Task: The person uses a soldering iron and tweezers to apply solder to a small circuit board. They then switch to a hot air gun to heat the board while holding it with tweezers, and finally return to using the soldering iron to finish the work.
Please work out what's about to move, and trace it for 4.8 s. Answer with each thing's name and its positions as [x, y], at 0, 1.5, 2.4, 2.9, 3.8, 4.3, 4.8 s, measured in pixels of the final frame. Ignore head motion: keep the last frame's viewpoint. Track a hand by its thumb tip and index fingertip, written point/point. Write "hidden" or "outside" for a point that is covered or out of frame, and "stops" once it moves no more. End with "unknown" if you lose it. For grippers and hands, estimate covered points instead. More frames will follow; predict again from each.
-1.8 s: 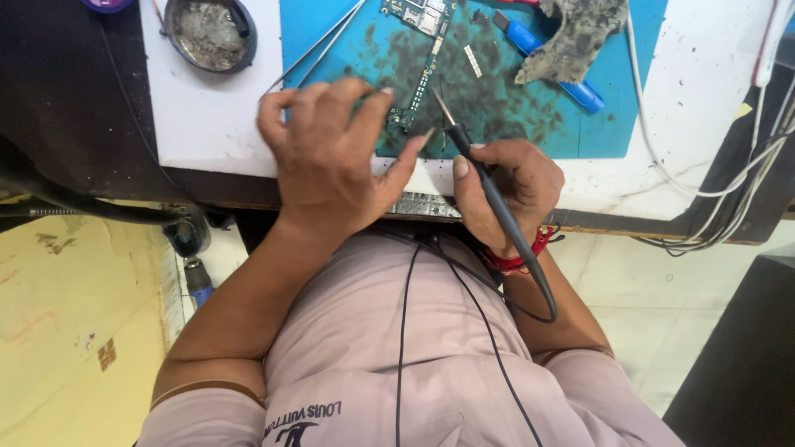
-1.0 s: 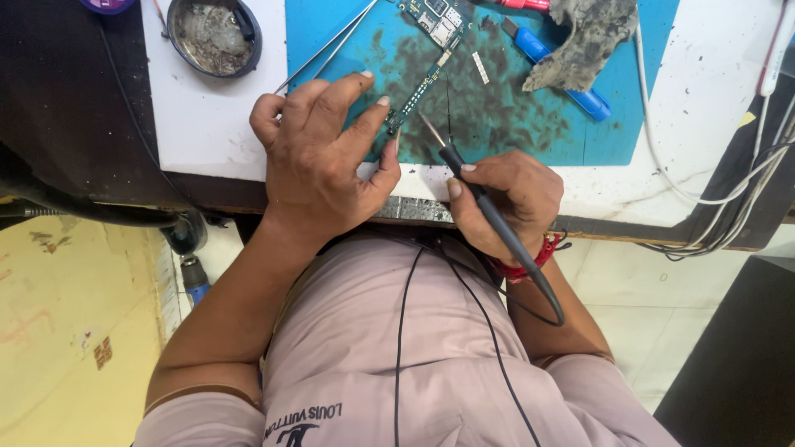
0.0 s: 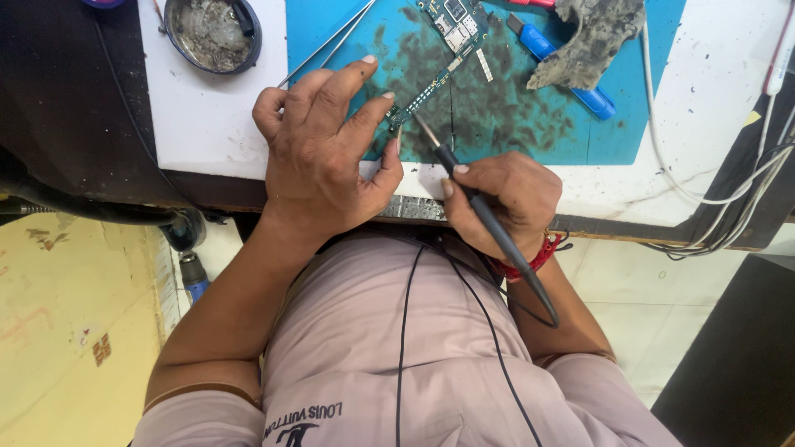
black soldering iron: [472, 196] [474, 187] [482, 178] [483, 179] [473, 195] [484, 181] [475, 193]
right hand: [448, 178]/[465, 174] [453, 173]/[468, 164] [459, 164]/[475, 154] [462, 163]/[480, 156] [451, 179]/[464, 174] [461, 168]/[476, 158] [454, 177]/[468, 172]

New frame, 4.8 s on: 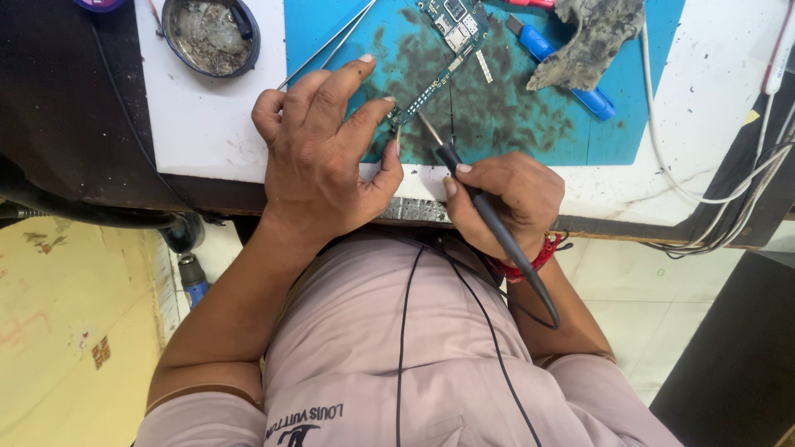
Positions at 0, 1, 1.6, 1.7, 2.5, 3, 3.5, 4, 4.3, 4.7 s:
right hand: [453, 177]/[467, 172] [460, 166]/[475, 157] [449, 182]/[463, 176] [449, 180]/[464, 173] [452, 177]/[466, 168] [459, 166]/[475, 156] [460, 167]/[476, 157] [461, 170]/[477, 162] [459, 174]/[475, 166] [456, 178]/[468, 172]

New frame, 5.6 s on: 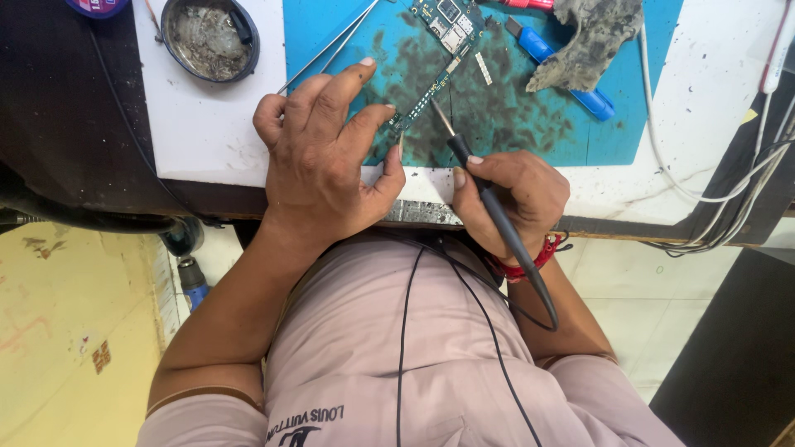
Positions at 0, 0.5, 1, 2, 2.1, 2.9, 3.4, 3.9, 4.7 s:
black soldering iron: [482, 187] [485, 184] [474, 202] [482, 185] [483, 186] [476, 201] [475, 200] [475, 203] [482, 190]
right hand: [461, 171]/[476, 163] [460, 169]/[478, 161] [449, 183]/[464, 177] [462, 169]/[476, 160] [462, 170]/[476, 160] [453, 182]/[466, 175] [451, 182]/[465, 176] [450, 184]/[466, 179] [458, 174]/[474, 164]

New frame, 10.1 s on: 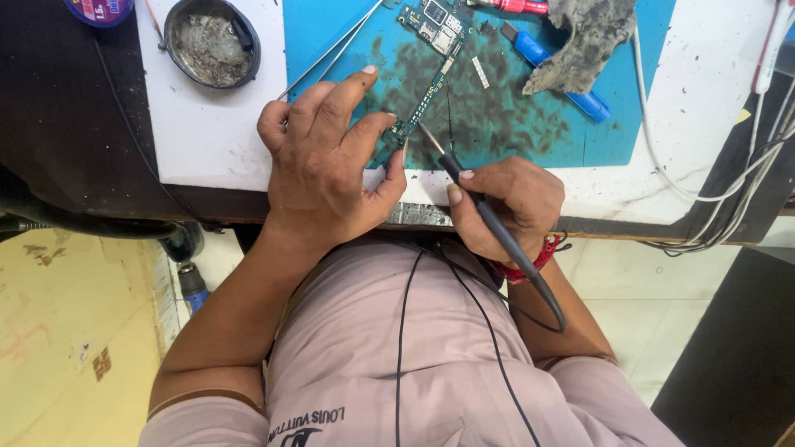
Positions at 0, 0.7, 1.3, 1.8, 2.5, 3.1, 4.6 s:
right hand: [459, 185]/[471, 177] [455, 186]/[467, 179] [455, 181]/[468, 174] [458, 176]/[471, 167] [460, 172]/[475, 161] [462, 173]/[476, 164] [459, 186]/[471, 181]

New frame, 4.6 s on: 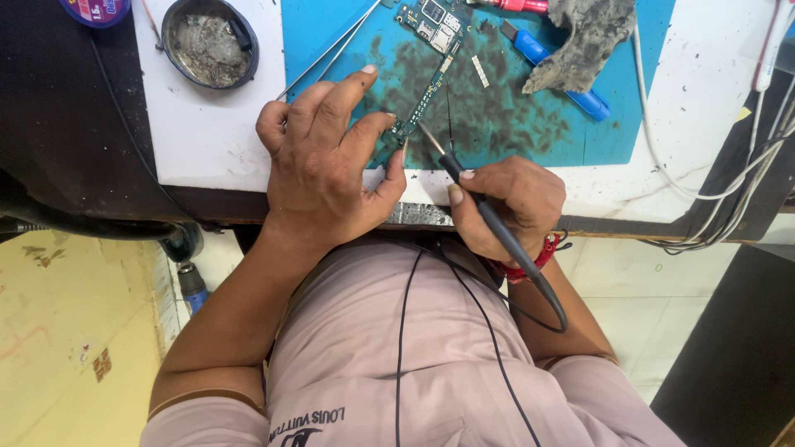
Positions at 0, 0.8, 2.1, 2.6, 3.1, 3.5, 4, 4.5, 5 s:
black soldering iron: [479, 201] [475, 203] [490, 186] [480, 189] stops
right hand: [458, 186]/[470, 180] [453, 188]/[465, 181] [468, 168]/[486, 160] [458, 175]/[473, 165] [457, 177]/[472, 166] [456, 176]/[473, 165] [457, 177]/[472, 167] [457, 174]/[472, 164] [462, 172]/[477, 163]

